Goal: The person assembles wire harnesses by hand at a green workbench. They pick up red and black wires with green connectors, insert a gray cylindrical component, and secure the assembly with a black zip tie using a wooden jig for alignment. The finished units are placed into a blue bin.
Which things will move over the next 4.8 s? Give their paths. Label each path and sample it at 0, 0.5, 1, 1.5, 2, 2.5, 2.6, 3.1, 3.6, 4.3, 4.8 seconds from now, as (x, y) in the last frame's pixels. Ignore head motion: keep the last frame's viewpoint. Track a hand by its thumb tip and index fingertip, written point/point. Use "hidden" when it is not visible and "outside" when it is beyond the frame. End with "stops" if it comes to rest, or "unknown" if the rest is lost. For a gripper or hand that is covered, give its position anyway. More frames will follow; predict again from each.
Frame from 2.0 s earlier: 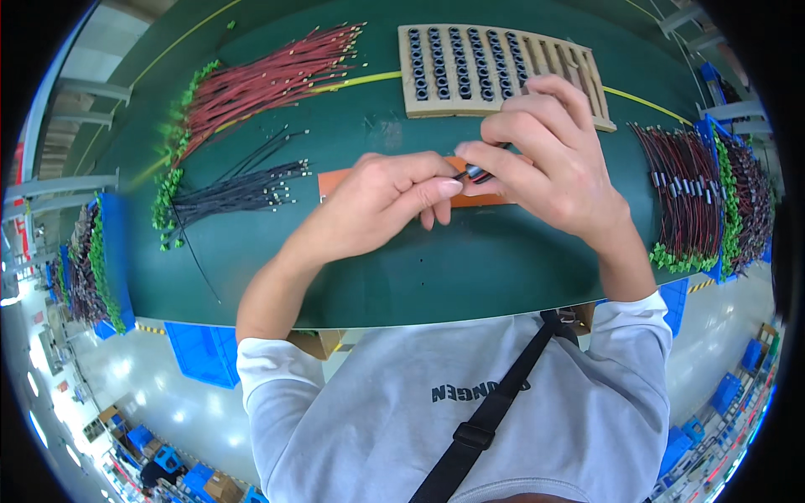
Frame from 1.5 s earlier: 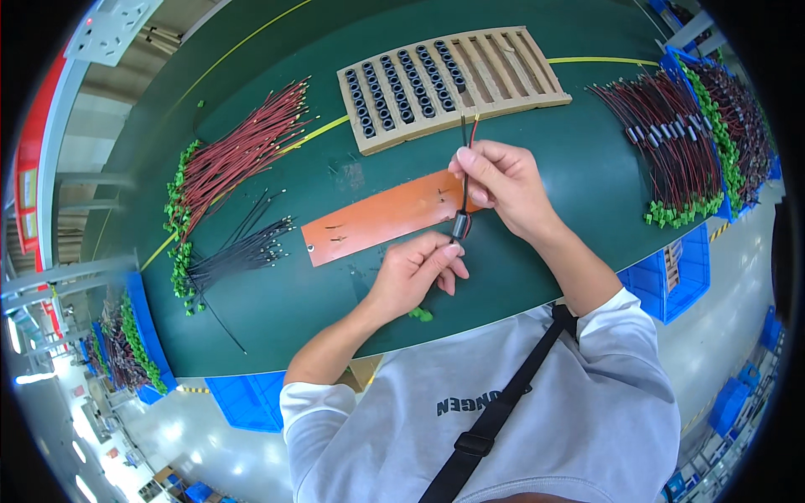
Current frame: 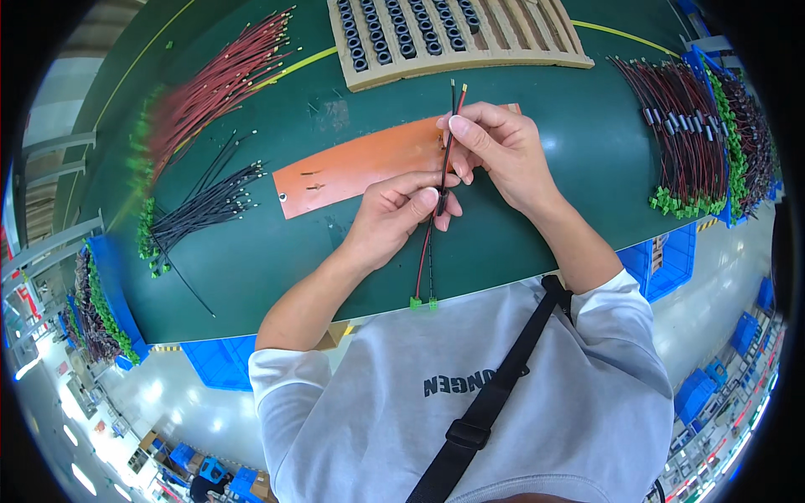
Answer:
red and black wire harness with gray core: (441, 201) (440, 193) (441, 196) (441, 196) (437, 192) (435, 190) (436, 191) (440, 195) (439, 196) (430, 183) (424, 178)
left hand: (432, 189)/(454, 181) (442, 200)/(454, 172) (448, 214)/(455, 176) (442, 207)/(455, 182) (429, 187)/(449, 173) (430, 190)/(449, 174) (430, 191)/(449, 176) (433, 193)/(453, 178) (436, 198)/(453, 173) (437, 196)/(439, 171) (428, 188)/(434, 161)
right hand: (459, 115)/(438, 131) (463, 111)/(446, 130) (455, 119)/(446, 135) (445, 137)/(441, 140) (444, 141)/(444, 146) (450, 133)/(441, 137) (452, 133)/(442, 136) (442, 150)/(441, 158) (442, 150)/(443, 158) (447, 144)/(443, 149) (466, 116)/(446, 128)

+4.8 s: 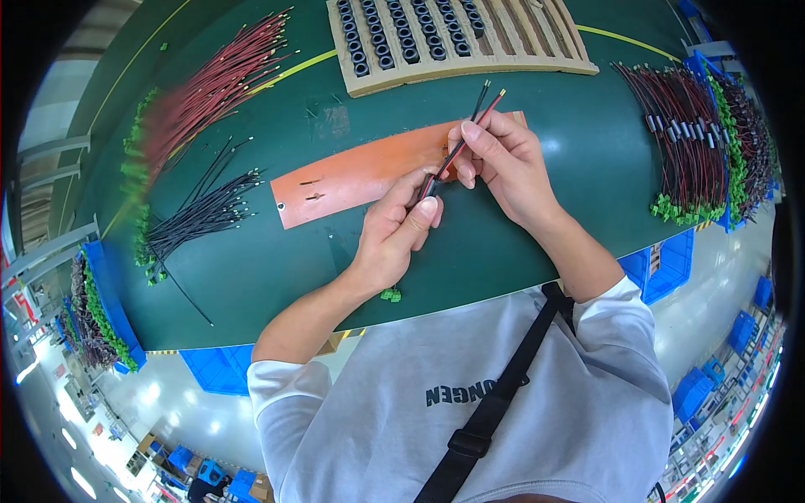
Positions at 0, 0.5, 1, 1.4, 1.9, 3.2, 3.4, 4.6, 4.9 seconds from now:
red and black wire harness with gray core: (428, 189) (422, 184) (431, 185) (459, 146) (454, 169) (546, 96) (619, 111) hidden hidden
left hand: (432, 198)/(437, 169) (425, 197)/(428, 162) (433, 206)/(405, 149) (423, 197)/(431, 180) (428, 195)/(430, 191) (437, 224)/(429, 178) (435, 217)/(438, 193) (442, 220)/(446, 209) (203, 258)/(196, 244)
right hand: (472, 126)/(451, 137) (437, 168)/(429, 154) (438, 181)/(424, 168) (465, 137)/(446, 131) (459, 162)/(439, 153) (568, 95)/(540, 74) (628, 127)/(615, 99) (485, 31)/(494, 22) (492, 24)/(498, 18)

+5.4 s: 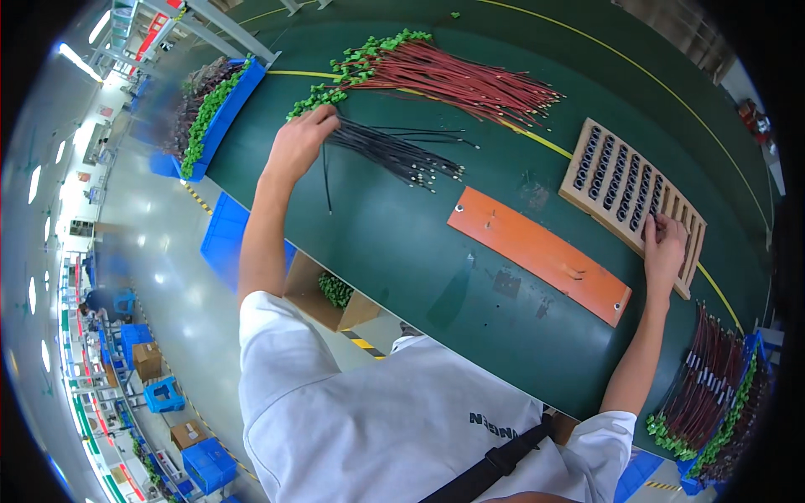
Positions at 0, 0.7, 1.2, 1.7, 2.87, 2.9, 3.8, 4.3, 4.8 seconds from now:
red and black wire pair with green connectors: hidden hidden hidden hidden outside outside (561, 239) stops
gray cylindrical ferrite core: (657, 220) (657, 216) (658, 216) (657, 217) (670, 219) (674, 224) (657, 225) (664, 225) (648, 229)
left hand: (325, 134)/(331, 128) (428, 71)/(434, 68) (445, 69)/(448, 64) (453, 78)/(467, 74) outside outside (589, 230)/(586, 251) (587, 228)/(583, 247) (588, 236)/(584, 255)
right hand: (656, 218)/(661, 218) (657, 215)/(662, 216) (654, 215)/(660, 215) (653, 215)/(660, 214) (668, 219)/(671, 214) (673, 224)/(675, 217) (658, 225)/(648, 205) (685, 221)/(667, 191) (649, 221)/(640, 194)

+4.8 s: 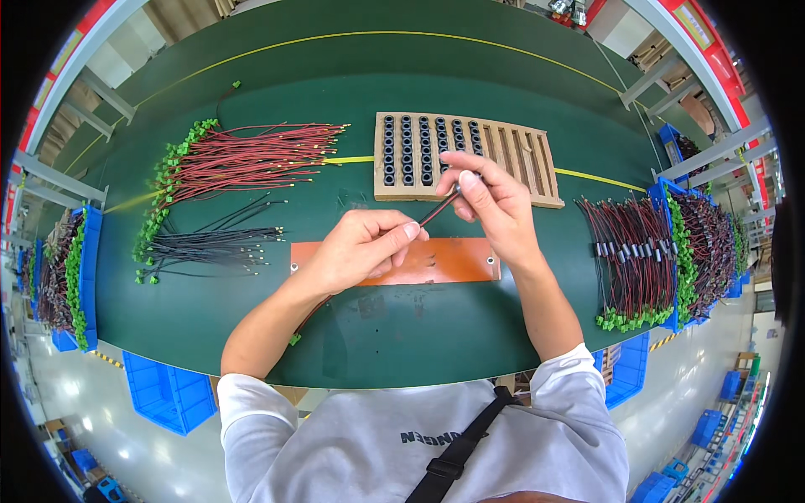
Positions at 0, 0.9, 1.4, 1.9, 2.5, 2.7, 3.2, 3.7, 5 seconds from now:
red and black wire pair with green connectors: (390, 246) (434, 218) (413, 228) (406, 227) (398, 223) (408, 222) (405, 227) (404, 227) (406, 234)
gray cylindrical ferrite core: (468, 182) (419, 227) (399, 230) (390, 231) (384, 227) (392, 229) (389, 231) (390, 230) (386, 239)
left hand: (413, 225)/(422, 242) (387, 249)/(390, 263) (323, 278)/(327, 253) (312, 252)/(315, 239) (311, 257)/(312, 241) (317, 255)/(320, 240) (312, 256)/(308, 224) (331, 285)/(316, 260) (319, 269)/(316, 254)
right hand: (464, 175)/(444, 156) (428, 208)/(415, 219) (386, 231)/(374, 230) (380, 228)/(370, 228) (374, 224)/(364, 223) (382, 224)/(371, 226) (379, 229)/(369, 232) (380, 228)/(370, 233) (375, 241)/(366, 243)

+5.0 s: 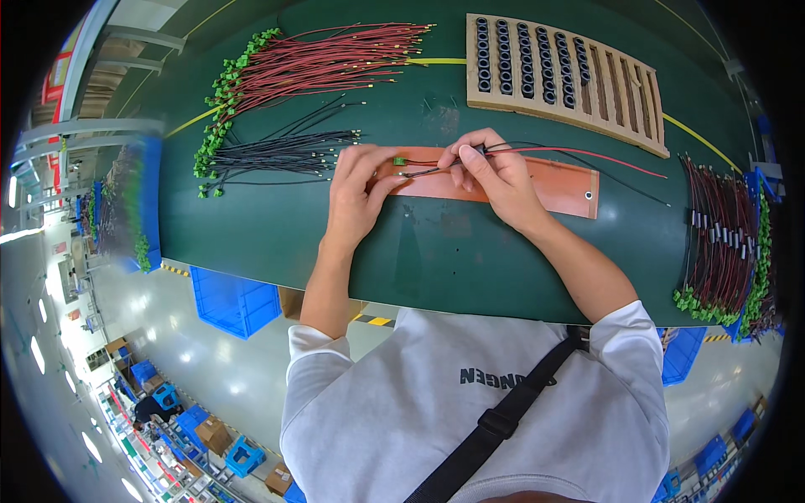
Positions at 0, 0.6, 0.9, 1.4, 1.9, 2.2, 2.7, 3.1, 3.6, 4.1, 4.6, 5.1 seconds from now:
red and black wire pair with green connectors: (501, 148) (471, 152) (453, 152) (397, 139) (413, 116) (420, 112) (424, 122) (431, 124) (432, 134) (489, 176) (493, 180) (501, 176)
gray cylindrical ferrite core: (478, 151) (455, 171) (452, 174) (448, 179) (457, 170) (459, 165) (461, 162) (459, 162) (454, 165) (479, 174) stops
left hand: (399, 176)/(397, 160) (397, 174)/(400, 151) (435, 188)/(456, 167) (328, 129)/(331, 100) (383, 173)/(382, 164) (416, 170)/(410, 163) (422, 184)/(412, 180) (434, 187)/(431, 185) (451, 181)/(450, 172) (486, 172)/(493, 159) (511, 174)/(511, 177) (505, 173)/(508, 179)
right hand: (465, 151)/(454, 153) (440, 170)/(435, 173) (441, 171)/(443, 176) (442, 171)/(451, 185) (450, 147)/(445, 160) (454, 137)/(446, 152) (457, 134)/(448, 150) (452, 139)/(451, 144) (465, 153)/(462, 152) (554, 163)/(542, 163) (529, 170)/(525, 169) (529, 168)/(528, 176)

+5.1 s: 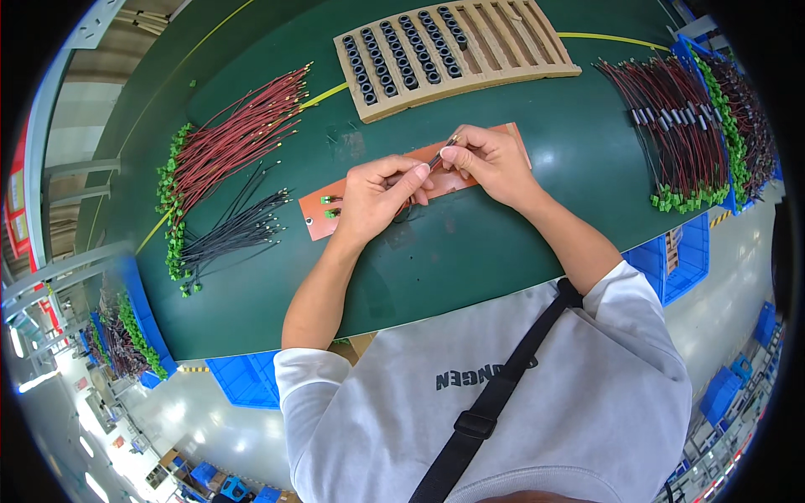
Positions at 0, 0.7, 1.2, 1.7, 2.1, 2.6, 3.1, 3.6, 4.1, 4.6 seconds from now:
red and black wire pair with green connectors: (421, 174) (425, 167) (414, 179) (417, 177) (423, 171) (427, 171) (441, 166) (451, 158) (442, 163) (435, 168)
gray cylindrical ferrite core: (400, 180) (402, 177) (405, 183) (408, 181) (431, 168) (435, 168) (434, 168) (432, 168) (430, 167) (423, 171)
left hand: (422, 169)/(430, 173) (417, 157)/(427, 163) (408, 210)/(400, 194) (404, 186)/(397, 177) (428, 175)/(418, 155) (438, 174)/(430, 147) (485, 148)/(475, 155) (489, 146)/(478, 155) (431, 170)/(433, 147) (425, 184)/(430, 160)
right hand: (443, 153)/(448, 160) (442, 147)/(450, 155) (453, 151)/(467, 157) (459, 159)/(473, 162) (476, 153)/(489, 157) (498, 142)/(511, 150) (492, 141)/(504, 150) (492, 129)/(504, 144) stops

